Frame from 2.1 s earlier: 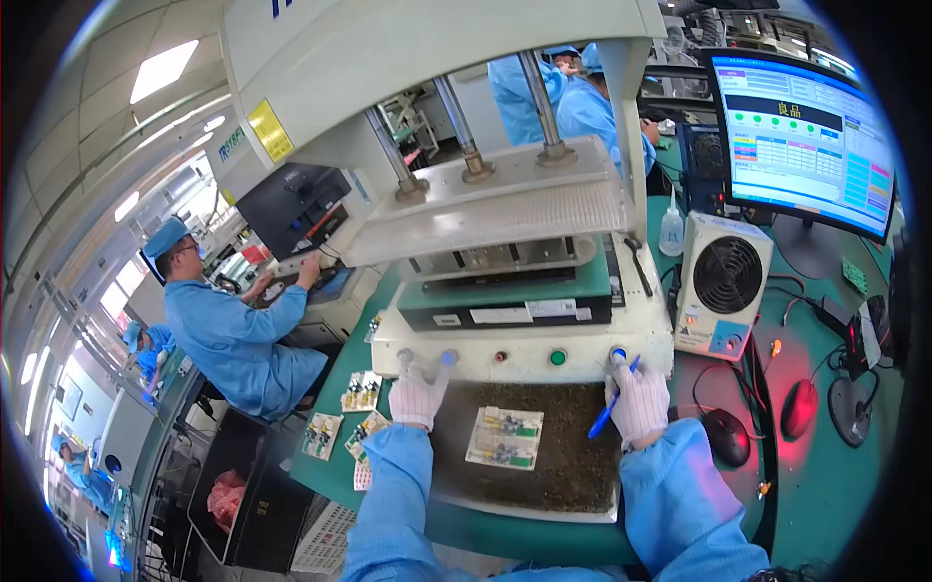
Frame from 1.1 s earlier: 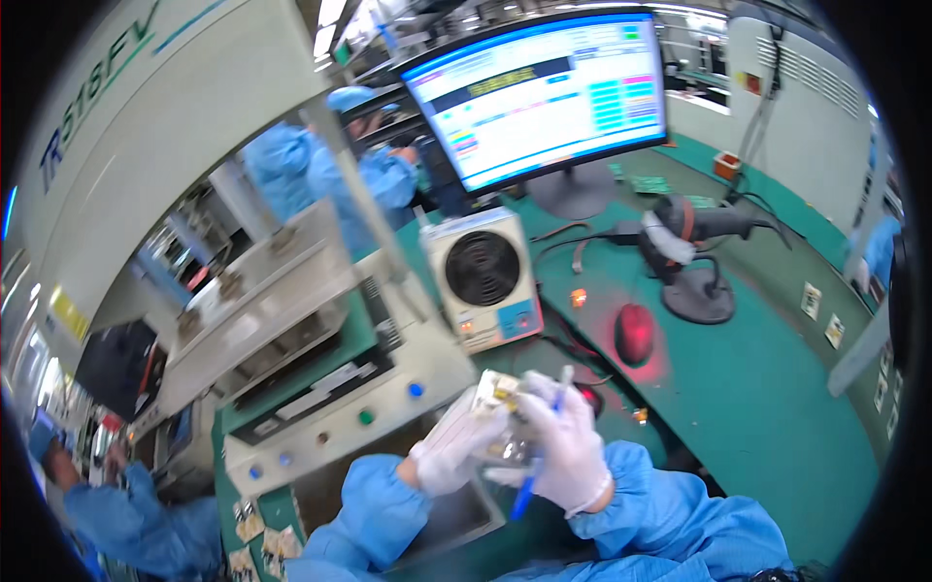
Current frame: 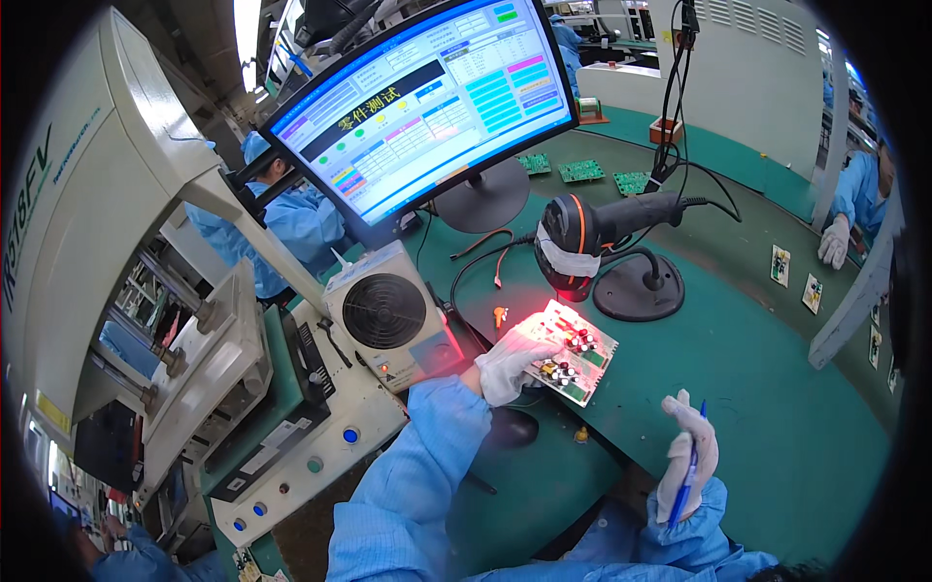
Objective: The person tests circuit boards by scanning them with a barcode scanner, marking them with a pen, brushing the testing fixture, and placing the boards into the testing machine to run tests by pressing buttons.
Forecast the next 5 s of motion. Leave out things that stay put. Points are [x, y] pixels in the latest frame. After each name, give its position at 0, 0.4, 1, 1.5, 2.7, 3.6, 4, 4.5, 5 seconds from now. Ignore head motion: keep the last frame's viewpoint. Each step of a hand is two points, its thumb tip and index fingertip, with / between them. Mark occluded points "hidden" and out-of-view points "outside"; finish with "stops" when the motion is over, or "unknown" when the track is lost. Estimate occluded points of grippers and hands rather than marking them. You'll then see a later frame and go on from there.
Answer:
blue pen: [686, 473] [700, 476] [683, 480] [649, 514] [743, 520] [751, 234] [772, 268] [761, 311] [772, 303]
small cream circuit board: [578, 342] [591, 425] [584, 457] [587, 438] [685, 512] [743, 262] [764, 250] [770, 254] [770, 254]
small cream circuit board: [562, 375] [576, 472] [574, 506] [568, 488] [655, 529] [613, 406] [695, 327] [726, 288] [747, 256]
left hand: [529, 377]/[558, 347] [568, 452]/[586, 424] [570, 481]/[576, 442] [558, 474]/[568, 433] [729, 466]/[704, 462] [608, 347]/[622, 371] [693, 278]/[699, 302] [757, 219]/[739, 216] [758, 364]/[771, 315]
right hand: [677, 440]/[681, 416] [670, 442]/[680, 438] [618, 447]/[628, 459] [598, 470]/[605, 487] [702, 496]/[721, 491] [751, 225]/[763, 232] [777, 242]/[778, 242] [759, 282]/[764, 279] [765, 272]/[764, 268]

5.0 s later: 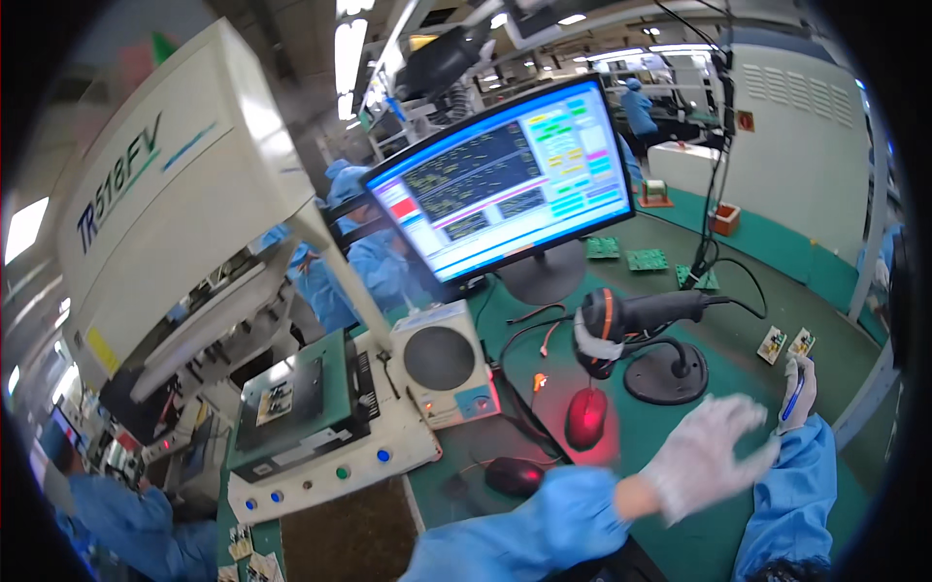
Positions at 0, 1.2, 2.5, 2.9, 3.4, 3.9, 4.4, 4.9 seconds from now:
blue pen: [794, 397] [436, 490] [416, 493] [421, 492] [423, 550] outside outside outside
left hand: [751, 452]/[767, 408] [260, 494]/[258, 502] [253, 493]/[257, 503] [254, 494]/[244, 493] [412, 540]/[393, 531] [491, 551]/[478, 514] outside/[485, 556] [406, 524]/[432, 478]
right hand: [792, 366]/[791, 362] [417, 475]/[417, 459] [403, 493]/[397, 467] [404, 489]/[401, 469] outside outside outside/[420, 571] outside/[474, 576]

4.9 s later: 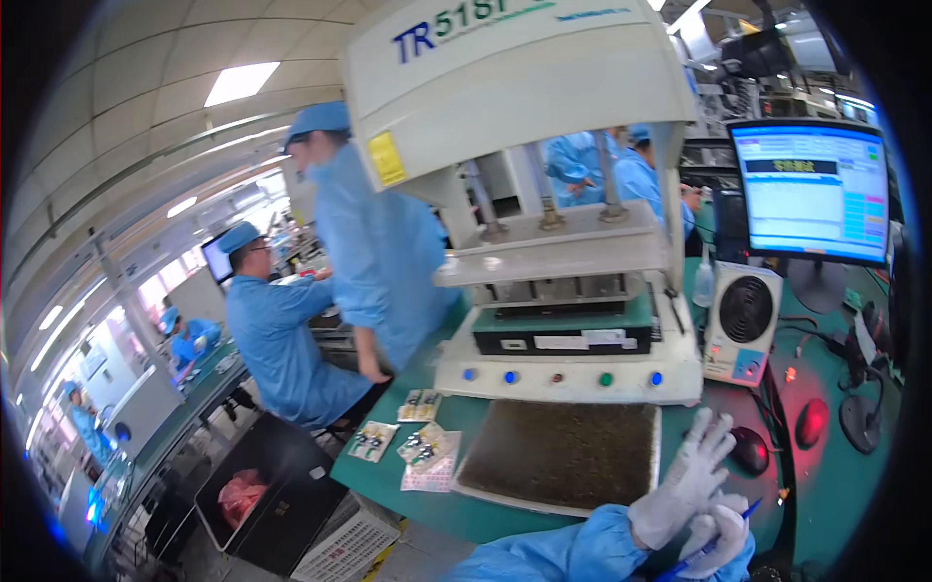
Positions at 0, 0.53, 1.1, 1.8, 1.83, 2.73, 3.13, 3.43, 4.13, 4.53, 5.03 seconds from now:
blue pen: [706, 546] [688, 551] [801, 529] hidden hidden [684, 545] [695, 533] [712, 524] [701, 498] [715, 484] [636, 333]
cream double circuit board panel: [562, 287] [562, 287] [562, 287] [562, 287] [562, 287] [562, 287] [562, 287] [562, 287] [561, 281] [583, 433] [573, 433]
small black brush: [698, 451] [698, 451] [698, 451] [698, 451] [698, 451] [698, 451] [698, 451] [698, 451] [698, 451] [709, 431] [617, 305]
left hand: [684, 444]/[706, 413] [692, 500]/[733, 438] [734, 570]/[738, 557] outside/[741, 579] outside/[743, 578] [711, 529]/[735, 515] [688, 545]/[678, 529] [581, 373]/[576, 361] [558, 306]/[554, 287] [575, 446]/[579, 417] [552, 334]/[542, 313]
right hand: [678, 533]/[706, 520] [668, 527]/[680, 517] [824, 481]/[842, 463] unknown

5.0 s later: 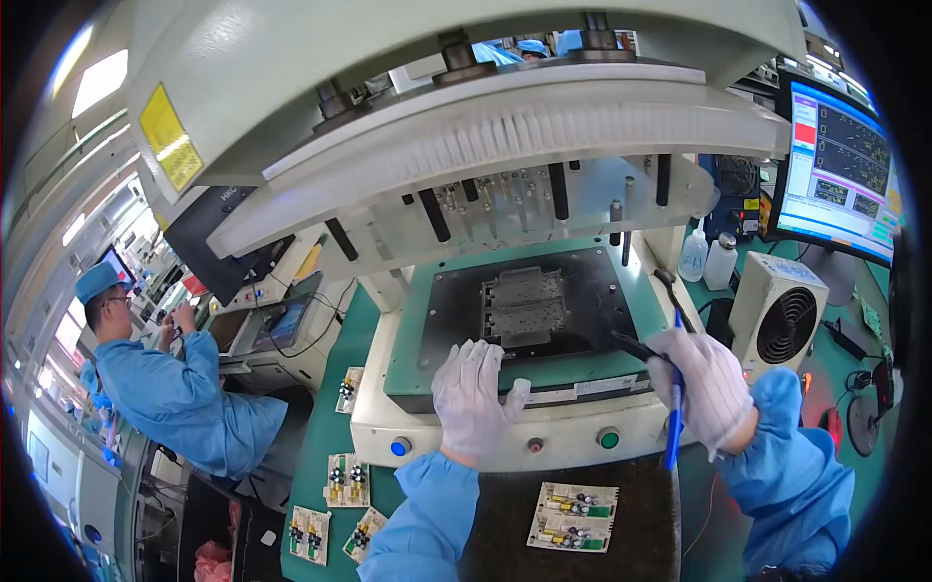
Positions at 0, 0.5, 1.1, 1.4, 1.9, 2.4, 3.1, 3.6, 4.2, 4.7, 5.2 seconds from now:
blue pen: [676, 404] [597, 339] [625, 348] [621, 347] [618, 346] [644, 347] [616, 362] [608, 384] [616, 367] [607, 398] [593, 326]
small black brush: [635, 348] [530, 312] [557, 316] [552, 311] [539, 298] [573, 294] [554, 309] [545, 312] [559, 285] [552, 316] [544, 262]
left hand: [517, 379]/[495, 350] [504, 371]/[496, 353] [495, 369]/[495, 354] stops
right hand: [659, 369]/[660, 351] [569, 310]/[559, 298] [610, 312]/[591, 308] [589, 309]/[582, 302] [590, 310]/[580, 302] [605, 303]/[597, 296] [594, 312]/[584, 298] [594, 335]/[584, 321] [589, 333]/[584, 314] [585, 353]/[579, 328] [581, 299]/[575, 281]

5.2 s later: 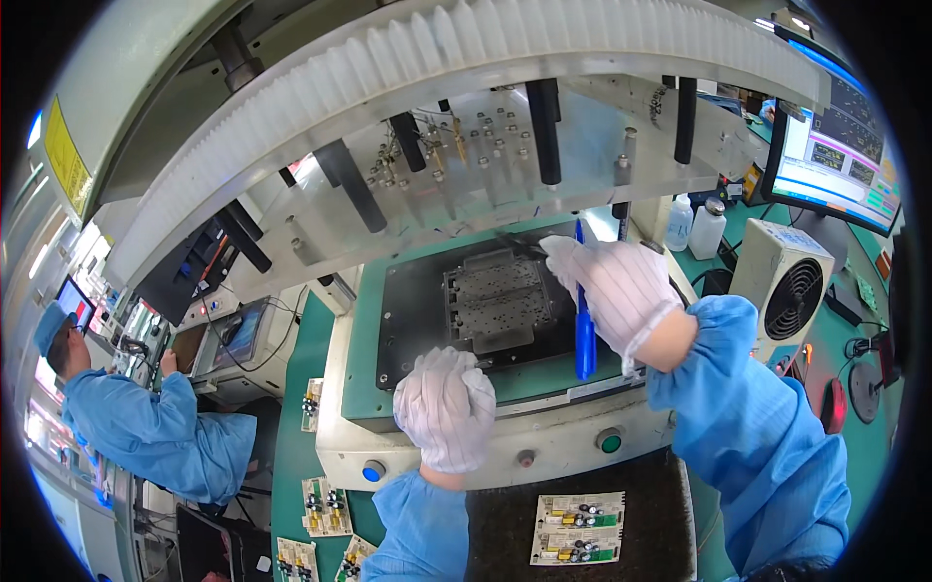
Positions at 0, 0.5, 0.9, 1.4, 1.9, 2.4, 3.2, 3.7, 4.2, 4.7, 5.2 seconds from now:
blue pen: [584, 317] [581, 338] [595, 337] [750, 514] [743, 525] [748, 527] [691, 483] [670, 479] stops
cream double circuit board panel: [578, 530] [578, 530] [578, 530] [581, 527] [498, 290] [493, 290] [487, 289] [487, 289] [487, 289] hidden hidden
small black brush: [521, 246] [535, 271] [534, 268] [731, 460] [728, 472] stops
left hand: [468, 371]/[465, 360] [468, 371]/[463, 358] [506, 391]/[485, 375] [576, 558]/[588, 502] [498, 344]/[481, 260] [488, 333]/[483, 257] [490, 458]/[409, 396] [435, 465]/[384, 465] [419, 464]/[376, 463] [422, 461]/[383, 465] [426, 465]/[385, 466]
right hand: [567, 285]/[557, 264] [585, 294]/[574, 281] [585, 309]/[576, 290] [745, 486]/[754, 462] [737, 501]/[753, 479] [742, 503]/[756, 482] [676, 466]/[687, 439] [662, 458]/[671, 443] stops

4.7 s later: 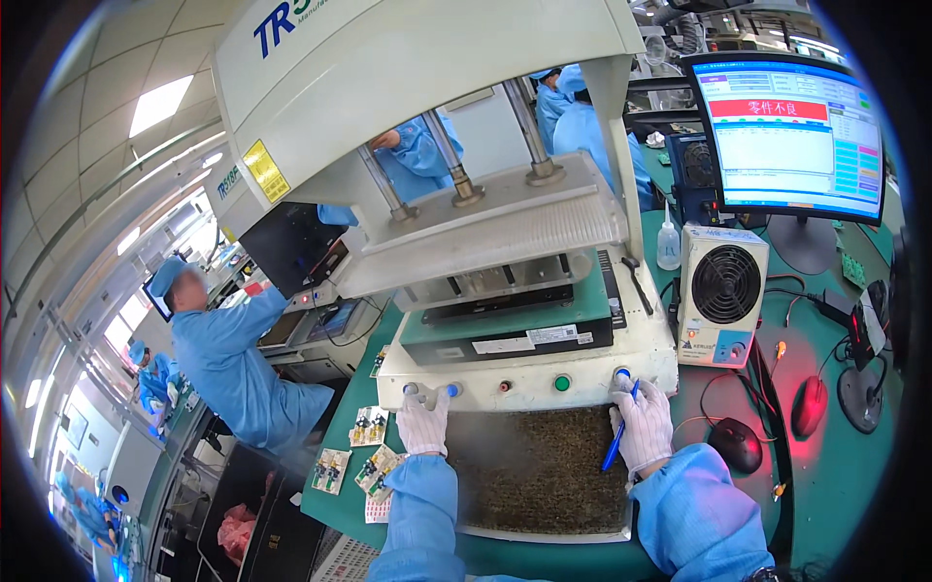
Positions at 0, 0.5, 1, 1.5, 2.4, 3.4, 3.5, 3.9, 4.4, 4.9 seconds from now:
blue pen: [617, 434] [617, 433] hidden hidden hidden [726, 528] [718, 518] [701, 522] [696, 516] [642, 513]
cream double circuit board panel: hidden hidden hidden hidden hidden [693, 551] [688, 543] [674, 492] [677, 493] [617, 495]
left hand: [444, 393]/[419, 395] [446, 394]/[419, 393] [618, 529]/[615, 476] [618, 518]/[621, 471] [620, 523]/[622, 475] [682, 558]/[685, 533] [678, 536]/[678, 521] [666, 492]/[662, 478] [670, 496]/[661, 488] [534, 428]/[518, 415]

